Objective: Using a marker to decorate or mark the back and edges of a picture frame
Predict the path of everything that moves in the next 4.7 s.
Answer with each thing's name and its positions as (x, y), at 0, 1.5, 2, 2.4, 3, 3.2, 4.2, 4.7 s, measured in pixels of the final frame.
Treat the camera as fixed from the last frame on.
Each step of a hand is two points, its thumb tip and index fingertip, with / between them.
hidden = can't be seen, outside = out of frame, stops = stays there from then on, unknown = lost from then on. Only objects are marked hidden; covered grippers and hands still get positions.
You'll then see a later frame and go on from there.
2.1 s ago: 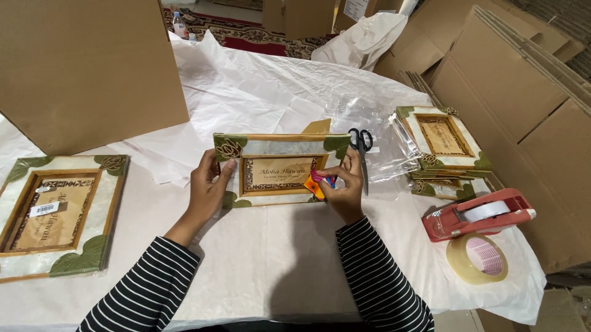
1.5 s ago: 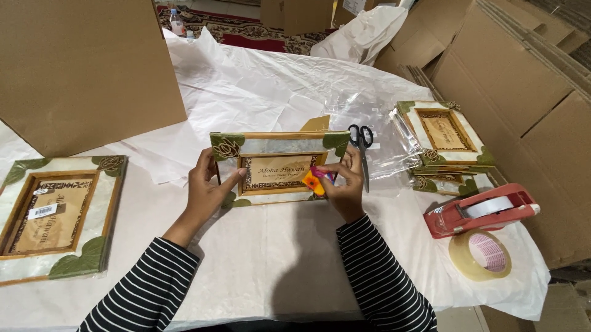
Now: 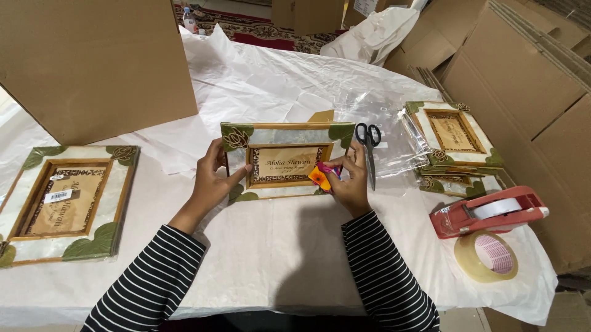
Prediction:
right hand: (322, 168)/(326, 165) (325, 165)/(328, 162) (323, 173)/(325, 168) (324, 173)/(324, 168) (333, 163)/(336, 161) (330, 166)/(334, 164) (329, 166)/(333, 162) (323, 176)/(326, 170)

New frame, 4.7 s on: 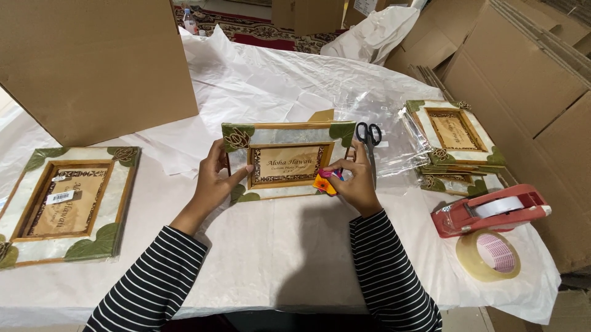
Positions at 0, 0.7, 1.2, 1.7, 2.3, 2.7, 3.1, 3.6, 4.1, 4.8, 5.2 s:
right hand: (324, 175)/(326, 170) (326, 169)/(329, 166) (329, 168)/(331, 164) (333, 165)/(338, 165) (326, 173)/(329, 170) (325, 174)/(328, 170) (325, 172)/(329, 169) (329, 168)/(342, 164) (331, 162)/(345, 164) (325, 172)/(336, 174) (329, 164)/(341, 168)

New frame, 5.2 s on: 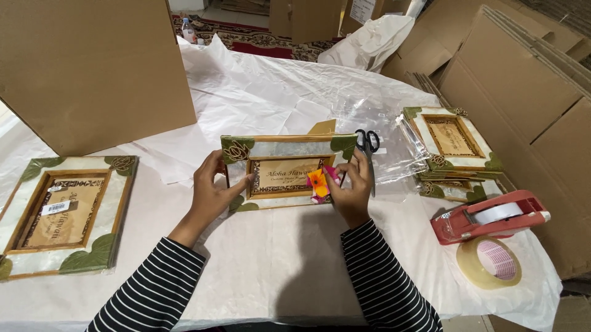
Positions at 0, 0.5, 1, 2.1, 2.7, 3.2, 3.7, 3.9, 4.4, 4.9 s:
small pink, orange and blue cloth: (322, 182) (365, 167) (331, 175) (327, 170) (320, 185) (331, 170) (330, 167) (327, 163) (316, 186) (315, 177)
left hand: (253, 178)/(235, 153) (253, 179)/(238, 155) (255, 179)/(238, 154) (258, 184)/(241, 158) (257, 181)/(237, 154) (258, 183)/(240, 154) (258, 189)/(243, 157) (258, 186)/(241, 154) (256, 179)/(237, 150) (257, 180)/(239, 148)
right hand: (327, 171)/(338, 175) (371, 158)/(378, 166) (322, 177)/(328, 168) (328, 173)/(324, 172) (321, 186)/(322, 187) (328, 170)/(333, 172) (330, 168)/(332, 169) (327, 169)/(325, 168) (316, 189)/(317, 187) (319, 182)/(317, 184)

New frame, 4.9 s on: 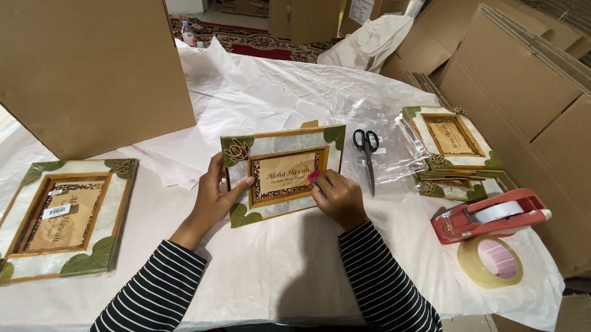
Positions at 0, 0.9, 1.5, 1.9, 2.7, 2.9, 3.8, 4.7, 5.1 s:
green and white Aloha Hawaii picture frame: (284, 175) (295, 181) (291, 176) (290, 175) (288, 173) (289, 172) (287, 173) (293, 178) (289, 186)
small pink, orange and blue cloth: (315, 177) (335, 178) (331, 181) (331, 180) (329, 178) (339, 172) (357, 166) (356, 175) (356, 179)
right hand: (319, 182)/(317, 185) (328, 176)/(341, 179) (320, 176)/(335, 180) (323, 178)/(336, 178) (324, 176)/(335, 177) (333, 168)/(343, 171) (342, 165)/(356, 162) (361, 179)/(349, 164) (384, 182)/(356, 175)

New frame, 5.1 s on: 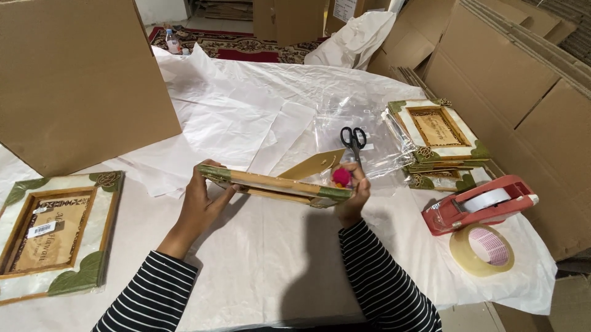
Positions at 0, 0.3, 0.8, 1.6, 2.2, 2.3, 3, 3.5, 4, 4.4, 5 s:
green and white Aloha Hawaii picture frame: (275, 187) (272, 189) (272, 190) (272, 190) (273, 190) (272, 190) (275, 184) (283, 195) (305, 212) (303, 210) (294, 196)
small pink, orange and blue cloth: (342, 176) (344, 175) (331, 172) (332, 173) (341, 172) (339, 172) (345, 173) (345, 184) (329, 197) (309, 204) (344, 176)
left hand: (238, 187)/(217, 165) (234, 188)/(217, 165) (233, 188)/(217, 164) (232, 188)/(218, 163) (232, 189)/(218, 165) (232, 189)/(218, 165) (237, 189)/(219, 169) (250, 212)/(231, 193) (261, 240)/(255, 232) (261, 236)/(251, 227) (254, 216)/(237, 213)
right hand: (369, 178)/(342, 172) (342, 169)/(343, 169) (319, 170)/(322, 162) (323, 168)/(331, 153) (329, 164)/(340, 164) (327, 166)/(335, 167) (347, 166)/(342, 175) (338, 190)/(345, 184) (323, 212)/(327, 205) (303, 216)/(302, 215) (338, 186)/(340, 175)

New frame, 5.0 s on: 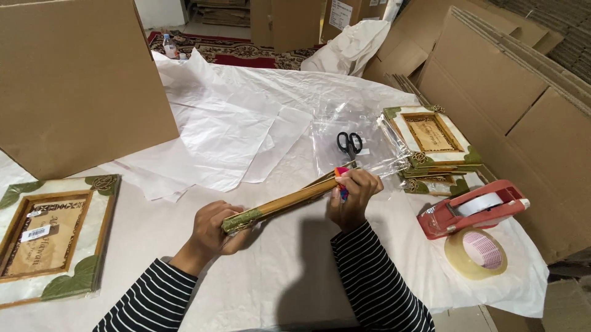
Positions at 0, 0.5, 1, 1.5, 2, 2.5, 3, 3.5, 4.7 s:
green and white Aloha Hawaii picture frame: (294, 199) (294, 201) (289, 202) (290, 203) (294, 206) (299, 209) (297, 205) (288, 192) (276, 181)
small pink, orange and blue cloth: (342, 180) (352, 180) (338, 188) (315, 191) (275, 214) (262, 234) (293, 214) (330, 180) (336, 171)
left hand: (254, 220)/(237, 217) (254, 219)/(237, 216) (248, 220)/(234, 216) (249, 219)/(233, 215) (253, 224)/(238, 220) (257, 238)/(244, 231) (249, 224)/(243, 220) (253, 211)/(231, 199) (242, 189)/(223, 173)
right hand: (336, 190)/(338, 179) (348, 189)/(349, 181) (333, 196)/(335, 188) (305, 210)/(310, 203) (284, 232)/(281, 230) (266, 247)/(267, 248) (299, 228)/(295, 221) (321, 187)/(329, 178) (334, 165)/(335, 156)

